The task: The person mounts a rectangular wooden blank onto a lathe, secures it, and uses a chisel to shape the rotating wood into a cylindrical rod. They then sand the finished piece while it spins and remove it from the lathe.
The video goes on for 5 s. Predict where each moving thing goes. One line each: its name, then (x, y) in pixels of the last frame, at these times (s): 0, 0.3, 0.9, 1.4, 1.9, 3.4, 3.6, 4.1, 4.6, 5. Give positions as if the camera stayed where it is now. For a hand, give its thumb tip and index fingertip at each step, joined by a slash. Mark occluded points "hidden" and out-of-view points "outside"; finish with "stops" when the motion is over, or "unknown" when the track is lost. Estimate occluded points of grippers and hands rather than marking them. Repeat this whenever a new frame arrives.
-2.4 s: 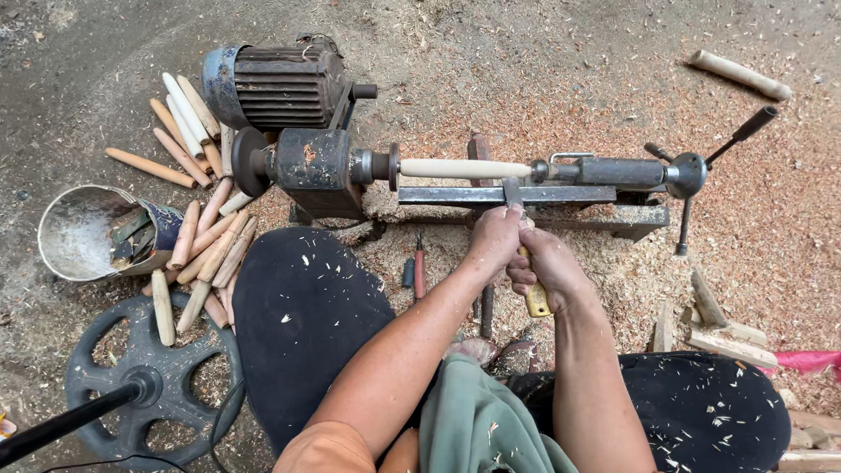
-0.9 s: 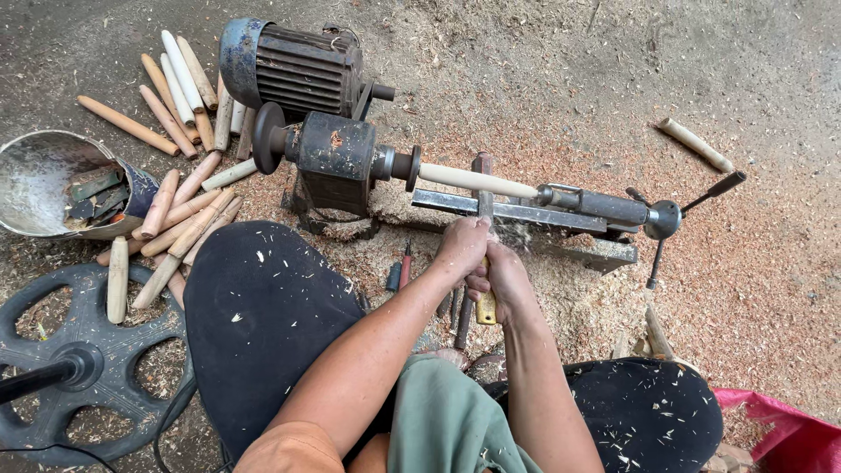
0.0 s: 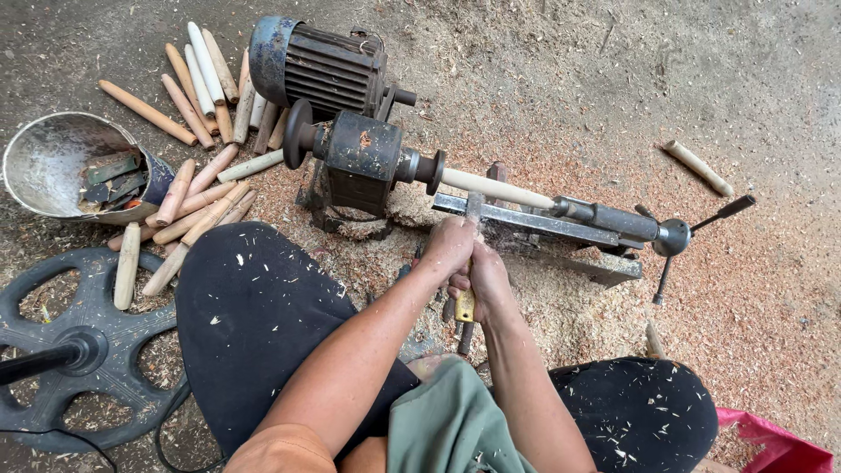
yellow-handled chisel: (469, 258) (448, 253) (445, 256) (480, 276) (477, 344) stops
worn sandpaper strip: (434, 365) (434, 365) (434, 365) (434, 365) (434, 365) (495, 263) (501, 256) (491, 264) (483, 217) (473, 214)
left hand: (473, 219)/(472, 242) (453, 211)/(454, 234) (453, 214)/(454, 236) (479, 247)/(469, 269) (464, 259)/(446, 267) (468, 216)/(437, 195) (483, 203)/(479, 196) (472, 163)/(449, 166) (503, 164)/(488, 176) (479, 175)/(486, 180)
right hand: (471, 236)/(462, 254) (448, 234)/(437, 247) (447, 235)/(433, 247) (481, 269)/(474, 281) (493, 258)/(497, 259) (506, 267)/(496, 262) (518, 269)/(505, 256) (490, 257)/(479, 264) (487, 217)/(475, 221) (473, 213)/(461, 221)

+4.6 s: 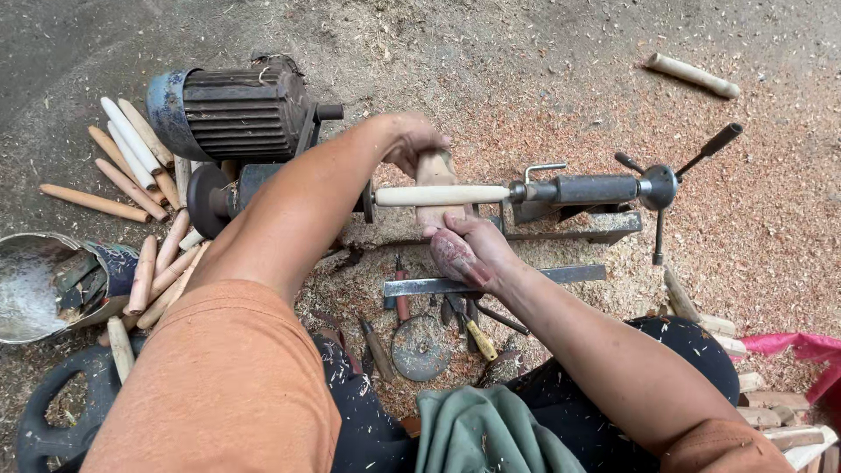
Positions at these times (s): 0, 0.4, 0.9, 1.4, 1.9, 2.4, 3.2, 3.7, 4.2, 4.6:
worn sandpaper strip: (442, 214) (427, 218) (449, 215) (498, 221) (498, 225) (462, 225) (422, 227) (462, 227) (488, 222) (502, 217)
left hand: (449, 142)/(439, 157) (423, 168)/(435, 168) (445, 170)/(455, 170) (492, 178)/(508, 176) (496, 179)/(508, 179) (461, 183)/(475, 185) (423, 181)/(430, 179) (459, 184)/(465, 182) (485, 177)/(495, 176) (504, 177)/(516, 178)
right hand: (448, 210)/(435, 219) (429, 212)/(419, 226) (453, 209)/(450, 215) (506, 217)/(500, 221) (507, 223)/(497, 226) (469, 215)/(466, 224) (431, 229)/(430, 238) (474, 230)/(474, 238) (499, 219)/(496, 226) (510, 209)/(511, 215)

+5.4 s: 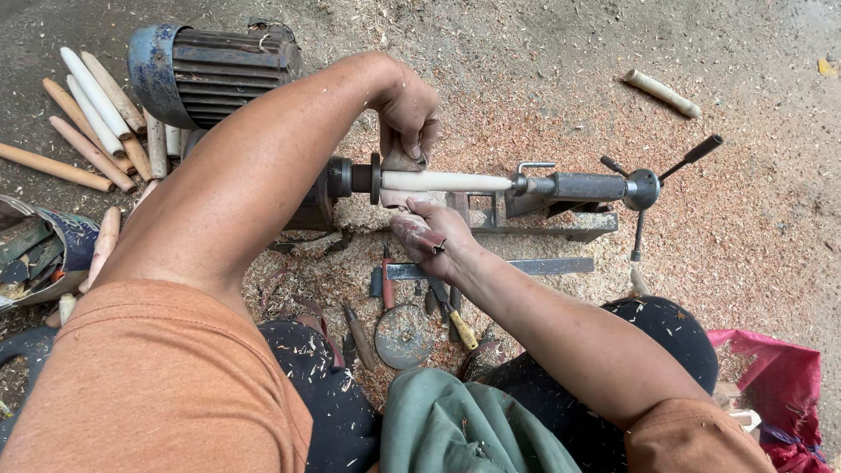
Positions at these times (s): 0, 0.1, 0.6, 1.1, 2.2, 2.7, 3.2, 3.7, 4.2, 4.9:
pale tapered wooden rod: (445, 181) (445, 181) (445, 181) (445, 181) (443, 163) (427, 169) stops
worn sandpaper strip: (409, 202) (408, 202) (476, 203) (479, 211) (403, 351) stops
left hand: (416, 156)/(420, 159) (416, 155)/(422, 157) (480, 162)/(486, 164) (480, 169)/(485, 170) (423, 167)/(417, 160) (414, 173)/(408, 164) (426, 170)/(420, 163) (417, 173)/(413, 168) (419, 167)/(415, 162) (428, 174)/(419, 169)
right hand: (412, 199)/(406, 210) (415, 198)/(409, 208) (482, 202)/(481, 211) (494, 220)/(485, 226) (584, 225)/(580, 233) (628, 175)/(622, 159) (610, 192)/(605, 198) (611, 195)/(598, 195) (616, 184)/(600, 180) (607, 180)/(593, 179)

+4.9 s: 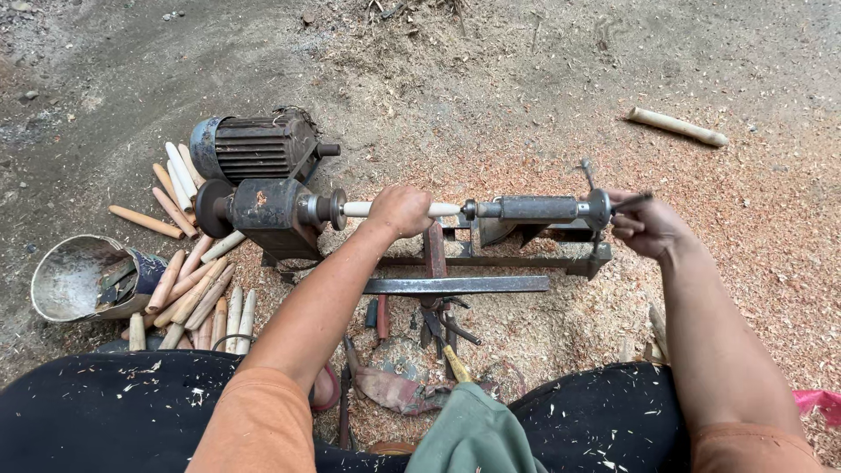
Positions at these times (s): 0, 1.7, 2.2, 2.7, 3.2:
pale tapered wooden rod: (402, 209) (332, 150) (184, 197) hidden hidden
spoked tailstock handwheel: (598, 209) (624, 214) (614, 227) stops
left hand: (427, 220)/(421, 217) (347, 170)/(344, 147) (191, 207)/(141, 184) (262, 224)/(228, 193) (449, 305)/(465, 257)
right hand: (615, 210)/(601, 211) (658, 210)/(647, 221) unknown

